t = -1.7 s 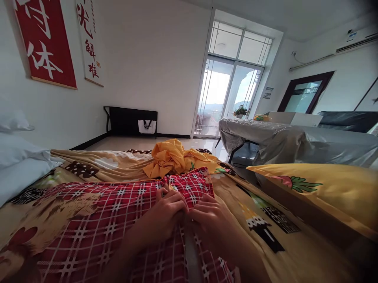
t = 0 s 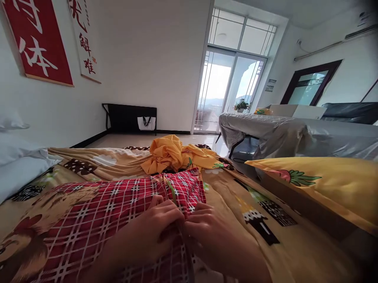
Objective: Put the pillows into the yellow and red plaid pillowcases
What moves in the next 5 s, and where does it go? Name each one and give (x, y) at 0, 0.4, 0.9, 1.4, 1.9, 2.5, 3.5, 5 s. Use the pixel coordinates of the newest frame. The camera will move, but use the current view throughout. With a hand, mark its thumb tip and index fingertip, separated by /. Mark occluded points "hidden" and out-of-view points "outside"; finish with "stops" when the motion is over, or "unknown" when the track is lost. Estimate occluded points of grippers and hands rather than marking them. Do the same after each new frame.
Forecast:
pillow in red plaid pillowcase: (106, 226) (104, 226) (108, 229) (108, 231) (107, 230) (104, 230) (98, 235) (106, 232)
left hand: (174, 235)/(183, 236) (171, 243)/(179, 248) unknown
right hand: (183, 236)/(188, 244) (183, 230)/(187, 242) (187, 228)/(189, 236) (186, 229)/(188, 237) (188, 230)/(186, 242) (186, 229)/(183, 236) (186, 250)/(178, 254) (186, 249)/(190, 256)

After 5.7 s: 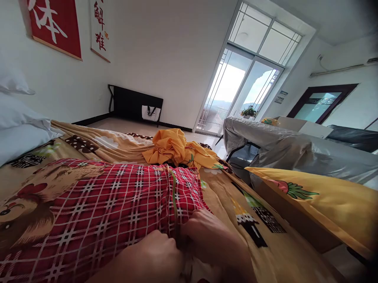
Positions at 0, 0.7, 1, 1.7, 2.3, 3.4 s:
right hand: (186, 241)/(189, 247) (186, 255)/(192, 263) (185, 249)/(184, 257) (182, 259)/(188, 269) (183, 199)/(187, 214) (182, 259)/(168, 239)

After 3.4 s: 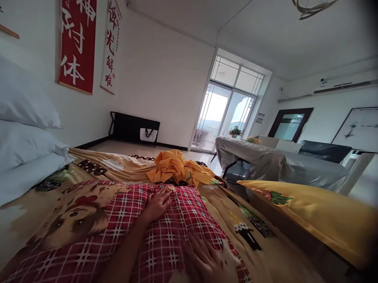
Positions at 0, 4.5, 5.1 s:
pillow in red plaid pillowcase: (130, 228) (152, 218) (147, 233)
right hand: (192, 260)/(179, 243) (171, 180)/(171, 176) (196, 200)/(192, 197)

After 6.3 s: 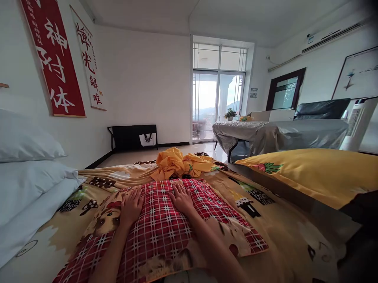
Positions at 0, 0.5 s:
pillow in red plaid pillowcase: (161, 220) (157, 211)
left hand: (142, 198)/(142, 190) (143, 183)/(144, 184)
right hand: (170, 194)/(173, 186) (161, 181)/(161, 179)

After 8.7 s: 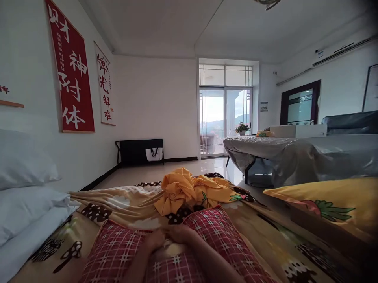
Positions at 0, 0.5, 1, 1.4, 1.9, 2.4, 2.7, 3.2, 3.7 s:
pillow in red plaid pillowcase: (171, 263) (173, 270) (166, 272) outside outside stops
left hand: (173, 233)/(171, 231) (138, 232)/(137, 236) unknown

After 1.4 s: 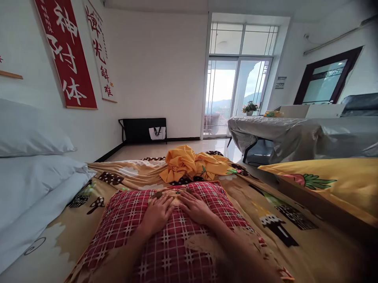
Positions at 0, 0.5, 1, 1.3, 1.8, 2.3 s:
left hand: (172, 206)/(173, 196) (110, 263)/(110, 243) (137, 247)/(145, 222) (176, 223)/(178, 207) (119, 264)/(120, 238) unknown
right hand: (180, 204)/(177, 195) (232, 224)/(225, 215) (222, 226)/(214, 210) (177, 230)/(175, 210) (232, 247)/(233, 225) (228, 212)/(226, 209)

